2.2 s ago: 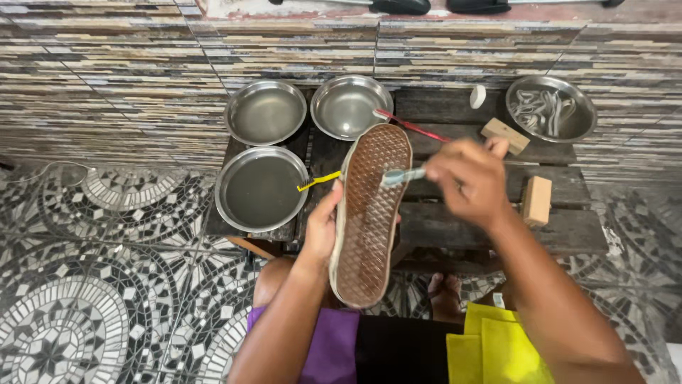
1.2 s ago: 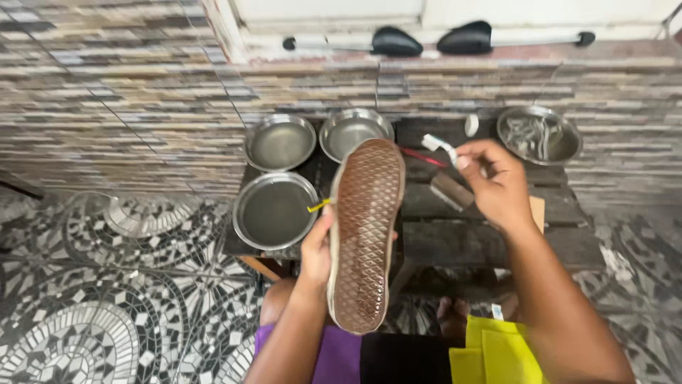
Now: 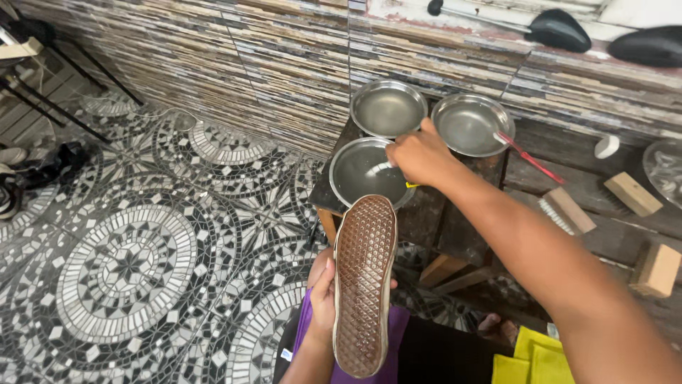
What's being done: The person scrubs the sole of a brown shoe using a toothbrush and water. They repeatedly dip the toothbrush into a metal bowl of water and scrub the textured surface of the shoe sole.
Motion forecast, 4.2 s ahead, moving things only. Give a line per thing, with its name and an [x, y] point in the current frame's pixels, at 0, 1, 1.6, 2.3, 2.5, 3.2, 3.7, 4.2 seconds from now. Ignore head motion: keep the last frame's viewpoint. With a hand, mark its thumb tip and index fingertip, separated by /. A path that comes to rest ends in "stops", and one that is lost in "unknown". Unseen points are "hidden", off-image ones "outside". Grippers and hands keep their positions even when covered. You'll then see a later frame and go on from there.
teal and white toothbrush: [394, 162] [410, 156] [415, 154] [414, 157] [415, 142] [412, 163] [413, 115] [404, 107]
left hand: [331, 261]/[375, 255] [336, 258]/[348, 266] [337, 259]/[352, 264] [337, 258]/[380, 253] [335, 259]/[383, 256] [333, 259]/[383, 257] [337, 259]/[379, 251] [324, 253]/[353, 242]
right hand: [414, 162]/[399, 167] [423, 156]/[418, 157] [433, 155]/[426, 159] [429, 159]/[423, 162] [423, 147]/[424, 134] [424, 170]/[425, 170] [410, 116]/[422, 120] [413, 114]/[411, 109]

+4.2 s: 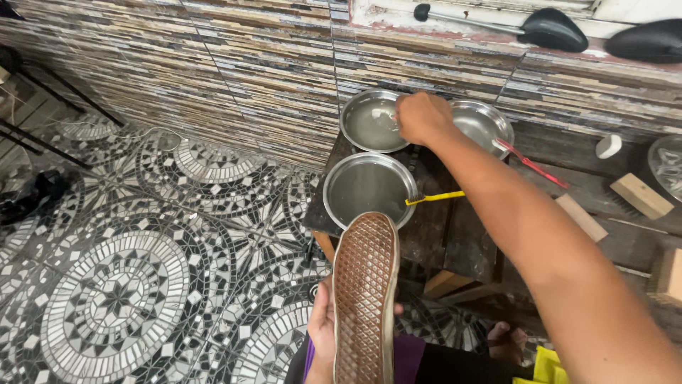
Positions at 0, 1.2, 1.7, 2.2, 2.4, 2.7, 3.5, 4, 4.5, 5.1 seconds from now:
sneaker with brown textured sole: [364, 309] [355, 291] [360, 286] [367, 276] [396, 255] [482, 196] [507, 234] [505, 237] [504, 245] [499, 244]
teal and white toothbrush: [396, 117] [410, 126] [418, 115] [427, 119] [493, 125] [591, 198] [553, 238] [529, 261] [530, 248] [513, 274]
left hand: [324, 284]/[354, 270] [323, 286]/[366, 256] [328, 282]/[371, 260] [338, 287]/[382, 258] [364, 259]/[411, 247] [452, 192]/[496, 190] [482, 221]/[512, 230] [482, 227]/[493, 219] [484, 234]/[491, 221] [479, 237]/[485, 223]
right hand: [407, 124]/[403, 119] [418, 133]/[417, 129] [426, 128]/[427, 113] [432, 130]/[434, 114] [509, 138]/[500, 128] [625, 206]/[602, 193] [563, 237]/[564, 235] [543, 262]/[537, 259] [542, 248]/[542, 245] [525, 273]/[515, 272]

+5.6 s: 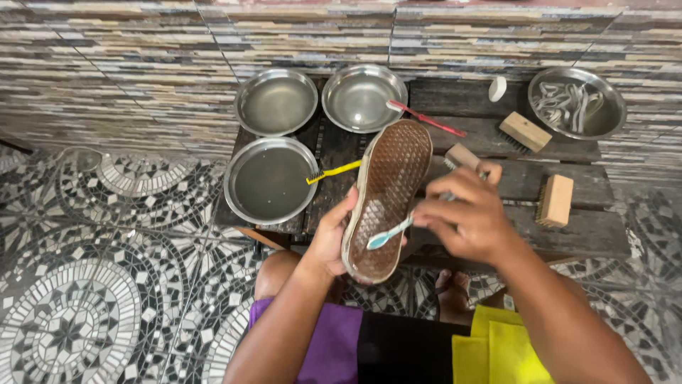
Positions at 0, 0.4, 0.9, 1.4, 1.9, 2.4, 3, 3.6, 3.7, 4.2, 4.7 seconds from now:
sneaker with brown textured sole: [386, 201] [392, 205] [396, 208] [395, 211] [401, 220] [407, 220] [399, 215] [392, 208] stops
teal and white toothbrush: [407, 224] [402, 229] [420, 189] [410, 201] [415, 204] [429, 185] [402, 225] [402, 222] [398, 230] [405, 202] [390, 248]
left hand: [356, 198]/[385, 192] [366, 205]/[384, 190] [370, 205]/[388, 187] [370, 205]/[387, 188] [380, 209]/[397, 194] [385, 207]/[402, 191] [379, 202]/[394, 187] [369, 199]/[388, 185] [367, 203]/[383, 188] [370, 200]/[387, 186] [361, 199]/[374, 187]
right hand: [417, 217]/[418, 215] [416, 223]/[411, 226] [430, 187]/[432, 185] [422, 199]/[418, 198] [425, 197]/[423, 203] [436, 182]/[434, 180] [409, 219]/[410, 217] [416, 215]/[411, 220] [410, 220]/[408, 226] [418, 199]/[413, 197] [402, 239]/[397, 245]

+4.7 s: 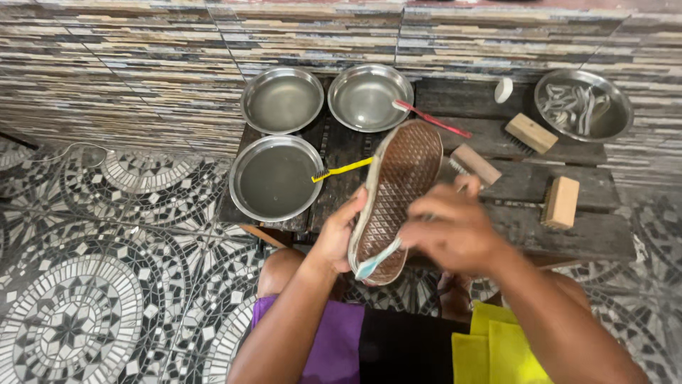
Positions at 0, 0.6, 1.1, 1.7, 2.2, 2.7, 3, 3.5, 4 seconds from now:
sneaker with brown textured sole: [394, 202] [386, 195] [384, 194] [386, 197] [395, 198] [402, 207] [399, 204] [388, 194] [381, 191]
teal and white toothbrush: [396, 245] [401, 234] [419, 218] [429, 194] [405, 219] [437, 170] [427, 180] [451, 165] [426, 184]
left hand: [367, 196]/[380, 185] [357, 191]/[371, 176] [353, 190]/[371, 174] [360, 194]/[378, 172] [375, 198]/[385, 168] [384, 203]/[395, 175] [382, 200]/[393, 175] [365, 191]/[377, 164] [357, 188]/[369, 161]
right hand: [409, 237]/[403, 242] [408, 230]/[408, 231] [435, 208]/[432, 212] [442, 191]/[436, 192] [416, 214]/[415, 214] [445, 170]/[445, 166] [440, 173]/[439, 176] [461, 165]/[459, 161] [434, 182]/[436, 181]

